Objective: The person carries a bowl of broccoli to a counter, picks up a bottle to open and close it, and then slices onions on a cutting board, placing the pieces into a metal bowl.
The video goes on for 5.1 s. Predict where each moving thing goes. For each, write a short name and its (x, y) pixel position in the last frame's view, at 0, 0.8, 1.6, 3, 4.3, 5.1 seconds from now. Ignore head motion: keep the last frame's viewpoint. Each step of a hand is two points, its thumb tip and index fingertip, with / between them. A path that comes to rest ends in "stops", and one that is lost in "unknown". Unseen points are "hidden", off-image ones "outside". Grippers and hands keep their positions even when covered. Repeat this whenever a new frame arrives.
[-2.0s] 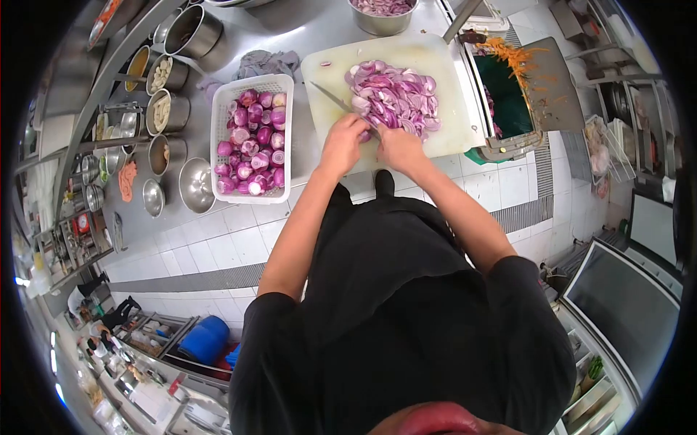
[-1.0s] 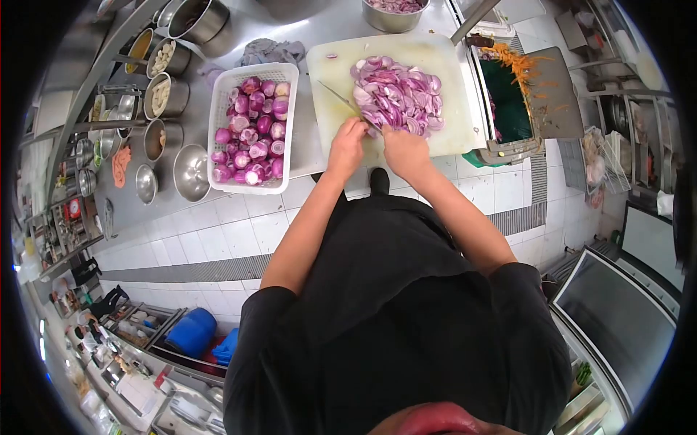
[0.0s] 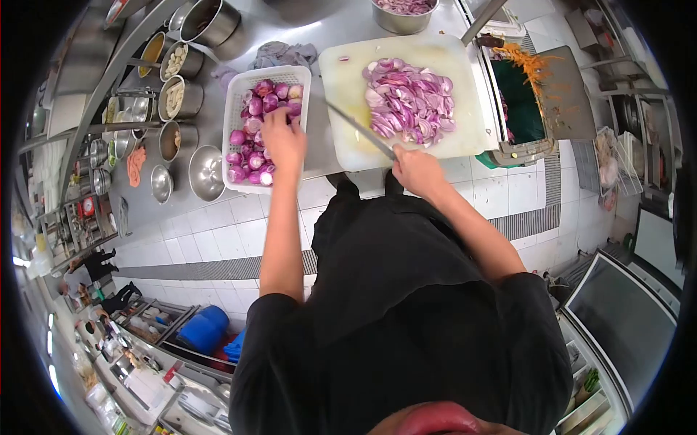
yellow-handled kitchen knife: (372, 138) (385, 117) (370, 107) (390, 124) (390, 124) (377, 115)
glass refrigerator door: (622, 322) (622, 322) (622, 322) (616, 315) (615, 338) hidden
peeled red onion: (285, 116) (364, 132) (377, 119) (367, 121) stops
left hand: (298, 118)/(294, 107) (367, 142)/(364, 129) (380, 124)/(384, 107) (444, 277)/(435, 267) (415, 267)/(410, 258) (373, 215)/(370, 206)
right hand: (401, 159)/(401, 150) (413, 142)/(412, 135) (404, 135)/(403, 121) (645, 281)/(650, 277) (623, 294)/(624, 294) (420, 156)/(415, 132)

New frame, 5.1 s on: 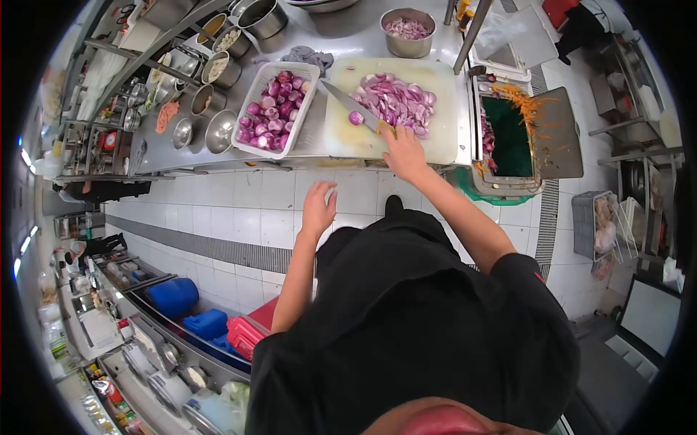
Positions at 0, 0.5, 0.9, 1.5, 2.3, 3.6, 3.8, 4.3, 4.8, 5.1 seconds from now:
yellow-handled kitchen knife: (363, 114) (363, 118) (365, 117) (362, 115) (364, 118) (370, 130) (362, 126) stops
peeled red onion: (356, 117) (357, 125) (359, 130) (361, 127) (367, 131) hidden hidden hidden hidden hidden
peeled red onion: hidden hidden hidden hidden hidden (341, 109) (345, 130) (354, 128) (348, 130) (360, 127)
left hand: (335, 188)/(335, 180) (357, 124)/(356, 114) (357, 128)/(358, 120) (360, 126)/(361, 119) (357, 130)/(362, 124) (349, 111)/(344, 99) (348, 134)/(345, 123) (355, 131)/(354, 123) (346, 128)/(347, 124) (356, 130)/(359, 125)
right hand: (387, 148)/(385, 126) (377, 147)/(382, 134) (381, 136)/(384, 132) (378, 135)/(381, 131) (381, 138)/(383, 134) (390, 148)/(390, 140) (382, 146)/(383, 140) (373, 137)/(375, 134) (379, 139)/(380, 137) (378, 139)/(379, 136)

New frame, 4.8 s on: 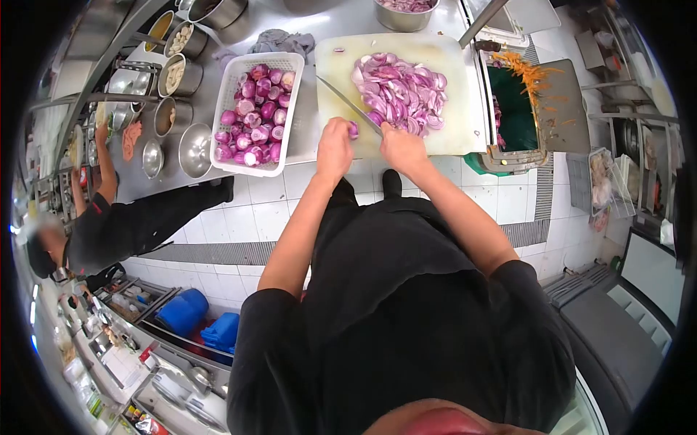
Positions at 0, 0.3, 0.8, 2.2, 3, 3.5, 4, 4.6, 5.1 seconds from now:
yellow-handled kitchen knife: (359, 112) (362, 115) (357, 112) (432, 155) (417, 157) (458, 82) (451, 120) (427, 95) (434, 4)
peeled red onion: (352, 130) (365, 125) (364, 123) hidden hidden hidden hidden hidden hidden
bunch of red onion slices: (401, 92) (401, 92) (401, 92) (401, 89) (401, 86) (405, 69) (413, 76) (409, 77) (391, 80)
left hand: (349, 129)/(350, 123) (361, 128)/(364, 122) (360, 126)/(363, 121) (422, 122)/(423, 85) (427, 111)/(426, 87) (425, 7)/outside (444, 90)/(439, 57) (443, 74)/(443, 59) outside
right hand: (389, 136)/(388, 132) (391, 139)/(390, 134) (387, 137)/(388, 131) (433, 178)/(437, 172) (418, 172)/(419, 167) (462, 100)/(467, 109) (439, 141)/(448, 149) (411, 112)/(421, 119) (426, 8)/(443, 6)

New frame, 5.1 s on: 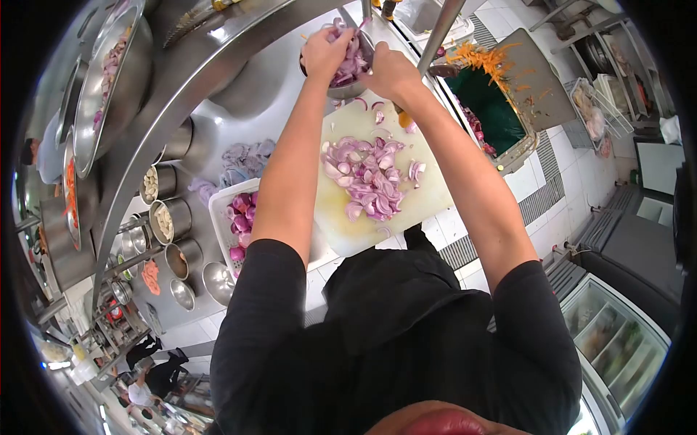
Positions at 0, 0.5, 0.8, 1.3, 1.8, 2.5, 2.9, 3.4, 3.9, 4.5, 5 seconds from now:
yellow-handled kitchen knife: (372, 63) (436, 144) (426, 165) (401, 171) (391, 124) (431, 123) (414, 183) (411, 208) (379, 138) (428, 183) (396, 217)
bunch of red onion slices: (367, 174) (367, 176) (379, 162) (395, 157) (383, 118) (337, 57) stops
left hand: (350, 30)/(337, 26) (386, 211)/(351, 161) (380, 172)/(355, 123) (411, 163)/(403, 145) (402, 118)/(388, 98) (339, 94)/(335, 81) (350, 121)/(346, 108) (407, 195)/(391, 173) (363, 77)/(358, 72) (354, 157)/(342, 142) (380, 181)/(366, 163)
right hand: (366, 74)/(382, 59) (444, 172)/(449, 166) (428, 192)/(437, 189) (393, 197)/(405, 187) (382, 161)/(392, 146) (444, 154)/(450, 143) (434, 205)/(434, 190) (416, 233)/(422, 232) (382, 163)/(389, 163) (441, 219)/(447, 211) (409, 234)/(417, 233)

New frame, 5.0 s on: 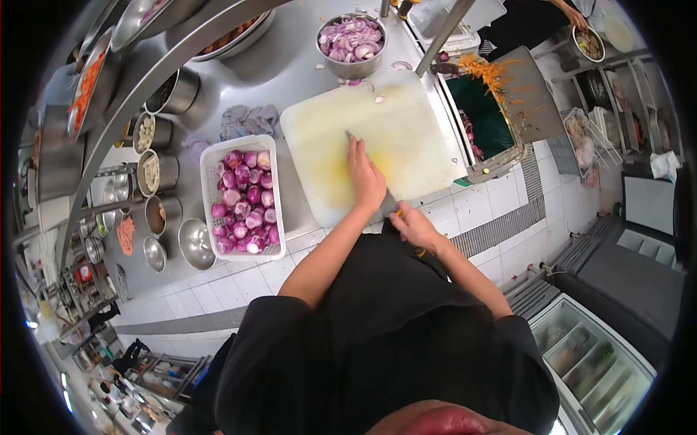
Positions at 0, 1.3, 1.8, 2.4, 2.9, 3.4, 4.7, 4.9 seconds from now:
yellow-handled kitchen knife: (382, 194) (397, 171) (395, 170) (396, 168) (356, 185) (410, 163) (380, 156) (379, 156)
peeled red onion: hidden (230, 177) (292, 165) (330, 141) (314, 177) (326, 155) (378, 169) (382, 168)
peeled red onion: hidden (227, 182) (284, 167) (325, 145) (318, 184) (320, 163) (337, 184) (337, 184)
left hand: (371, 156)/(361, 137) (237, 177)/(223, 169) (299, 162)/(297, 145) (334, 142)/(332, 129) (325, 176)/(312, 168) (330, 158)/(328, 150) (375, 172)/(377, 165) (378, 169)/(379, 163)
right hand: (393, 212)/(400, 212) (412, 197)/(418, 189) (413, 195)/(419, 188) (413, 195)/(417, 189) (381, 202)/(385, 192) (425, 196)/(432, 189) (403, 178)/(404, 171) (404, 179)/(403, 172)

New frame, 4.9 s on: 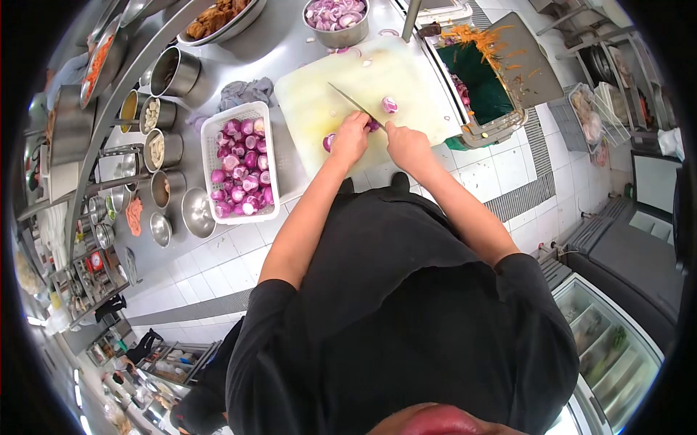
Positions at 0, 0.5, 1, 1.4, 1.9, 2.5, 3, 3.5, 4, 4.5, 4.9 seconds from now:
yellow-handled kitchen knife: (367, 113) (373, 106) (373, 109) (373, 112) (372, 111) (389, 120) (372, 113) (374, 107) (376, 108) (375, 110) (364, 123)
peeled red onion: (371, 125) (380, 117) (383, 116) (381, 123) (382, 123) (368, 108) (368, 122) (374, 115) (382, 118) (383, 121) (394, 116)
left hand: (367, 126)/(368, 121) (373, 125)/(378, 121) (372, 129)/(376, 126) (376, 124)/(380, 123) (374, 126)/(379, 121) (379, 111)/(373, 99) (371, 123)/(369, 117) (373, 122)/(374, 118) (377, 124)/(382, 121) (377, 123)/(382, 120) (338, 138)/(341, 129)
right hand: (394, 134)/(393, 128) (396, 131)/(396, 121) (400, 131)/(398, 123) (401, 136)/(399, 126) (398, 137)/(399, 132) (407, 146)/(410, 138) (396, 134)/(395, 125) (396, 131)/(396, 124) (401, 132)/(401, 127) (402, 134)/(403, 129) (392, 145)/(391, 136)

